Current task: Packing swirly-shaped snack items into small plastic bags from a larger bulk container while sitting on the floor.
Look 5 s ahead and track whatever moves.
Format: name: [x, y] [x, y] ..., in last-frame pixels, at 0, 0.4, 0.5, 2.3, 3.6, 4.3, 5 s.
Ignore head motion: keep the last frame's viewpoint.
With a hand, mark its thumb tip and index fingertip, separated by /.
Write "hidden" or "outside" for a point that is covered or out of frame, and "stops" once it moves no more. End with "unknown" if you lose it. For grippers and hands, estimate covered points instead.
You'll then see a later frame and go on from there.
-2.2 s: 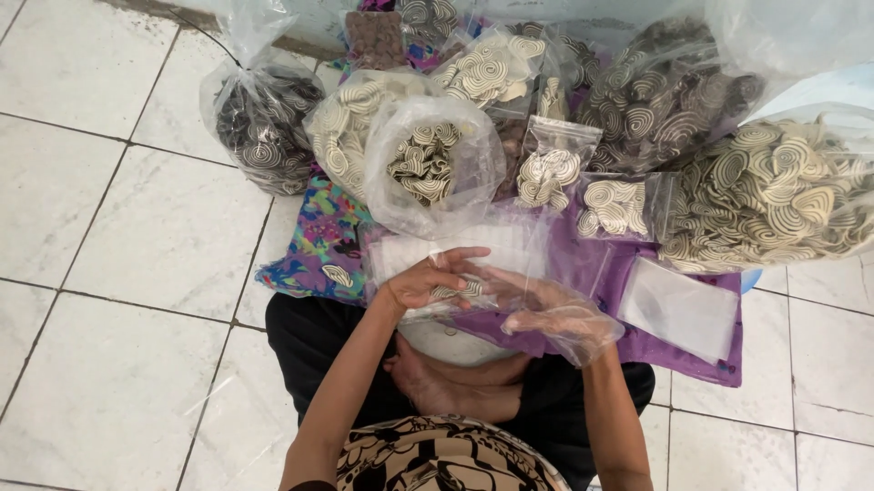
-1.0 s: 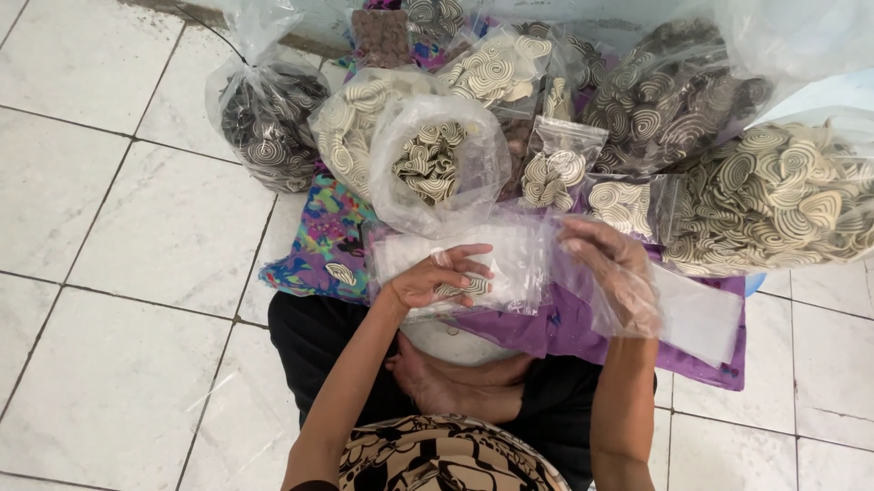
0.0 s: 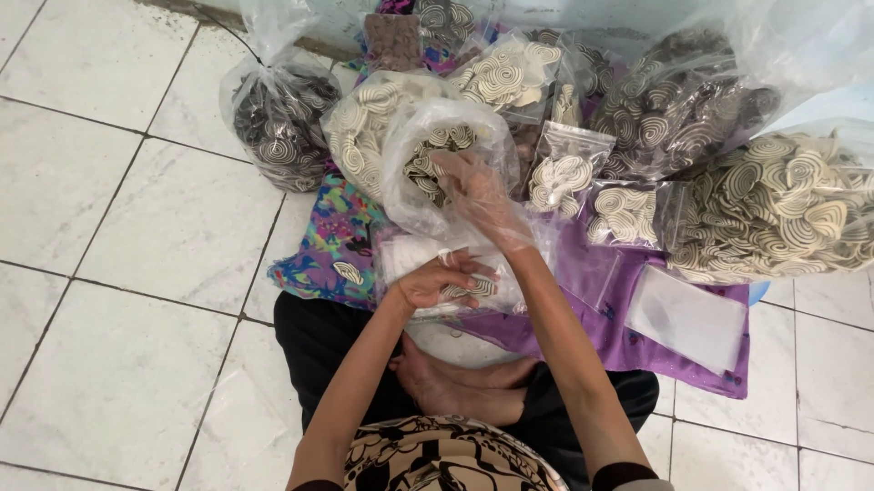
swirl-patterned snack piece: hidden [550, 203] [563, 221] [519, 282] [489, 268] [484, 259] [488, 252]
left hand: [474, 287]/[474, 262] [473, 286]/[494, 251] [472, 286]/[494, 251] [474, 284]/[495, 251] [475, 288]/[495, 252] [477, 282]/[493, 257] [472, 259]/[485, 256]
right hand: [447, 180]/[433, 161] [549, 214]/[544, 189] [571, 233]/[565, 205] [595, 271]/[570, 235] [509, 308]/[526, 230] [523, 288]/[514, 236] [510, 293]/[515, 235]

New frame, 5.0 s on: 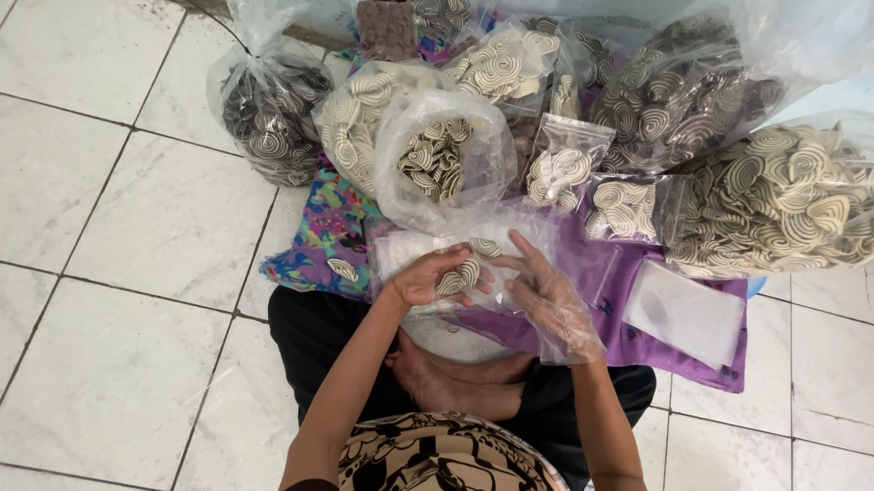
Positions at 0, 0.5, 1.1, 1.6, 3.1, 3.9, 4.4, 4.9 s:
small clear zip bag: [486, 278] [486, 282] [485, 283] [485, 284] [477, 295] stops
swirl-patterned snack piece: [485, 247] [478, 250] [477, 250] [476, 254] [463, 263] stops
left hand: [469, 253]/[482, 250] [473, 261]/[483, 259] [478, 262]/[486, 263] [477, 258]/[492, 262] [473, 276]/[485, 262] stops
right hand: [508, 289]/[512, 230] [512, 295]/[510, 232] [512, 293]/[513, 231] [506, 300]/[510, 228] [493, 309]/[497, 239] [508, 308]/[506, 242] [502, 313]/[506, 245] [497, 314]/[508, 239]

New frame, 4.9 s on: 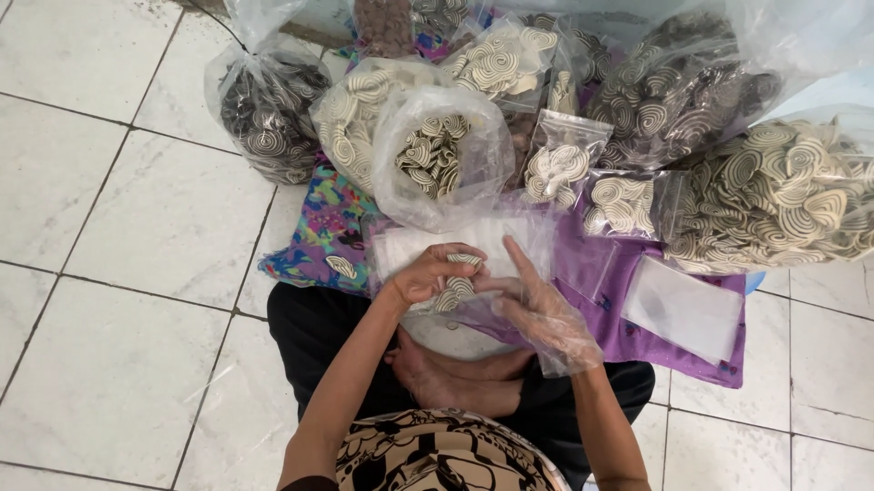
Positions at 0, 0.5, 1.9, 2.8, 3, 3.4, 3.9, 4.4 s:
right hand: [497, 310]/[509, 236] [504, 310]/[498, 247] [531, 266]/[529, 227] [442, 185]/[428, 160] [441, 187]/[432, 165] [446, 172]/[433, 164] [461, 172]/[445, 155] [455, 173]/[427, 164]

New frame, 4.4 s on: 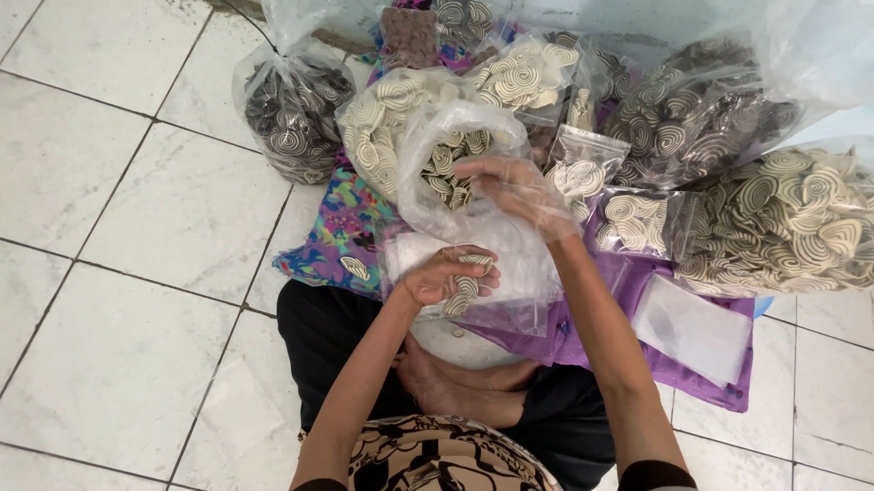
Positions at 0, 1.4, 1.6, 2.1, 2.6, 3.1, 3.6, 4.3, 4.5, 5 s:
swirl-patterned snack piece: hidden hidden hidden hidden hidden hidden hidden hidden [461, 204] [548, 222]
right hand: [475, 183]/[448, 172] [412, 154]/[419, 147] [414, 154]/[422, 145] [421, 148]/[438, 150] [441, 176]/[439, 174] [476, 170]/[452, 154] [474, 197]/[469, 195] [458, 206]/[449, 197] [461, 198]/[449, 192] [558, 225]/[547, 215]

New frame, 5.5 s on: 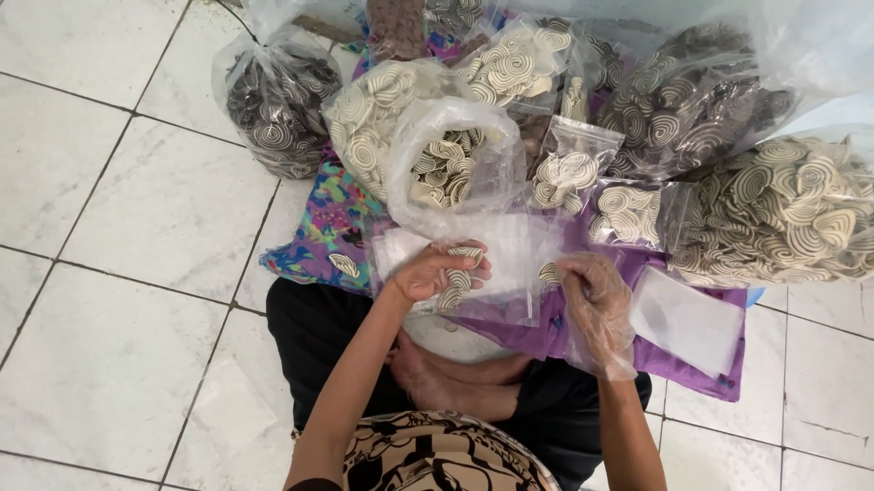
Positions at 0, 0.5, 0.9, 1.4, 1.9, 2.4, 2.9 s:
swirl-patterned snack piece: [550, 273] [530, 272] [556, 310] [530, 320] [608, 278] [584, 274] [549, 276]
right hand: [566, 271]/[561, 267] [547, 270]/[541, 263] [563, 301]/[554, 295] [537, 318]/[526, 314] [610, 278]/[608, 267] [593, 278]/[598, 267] [565, 281]/[562, 278]

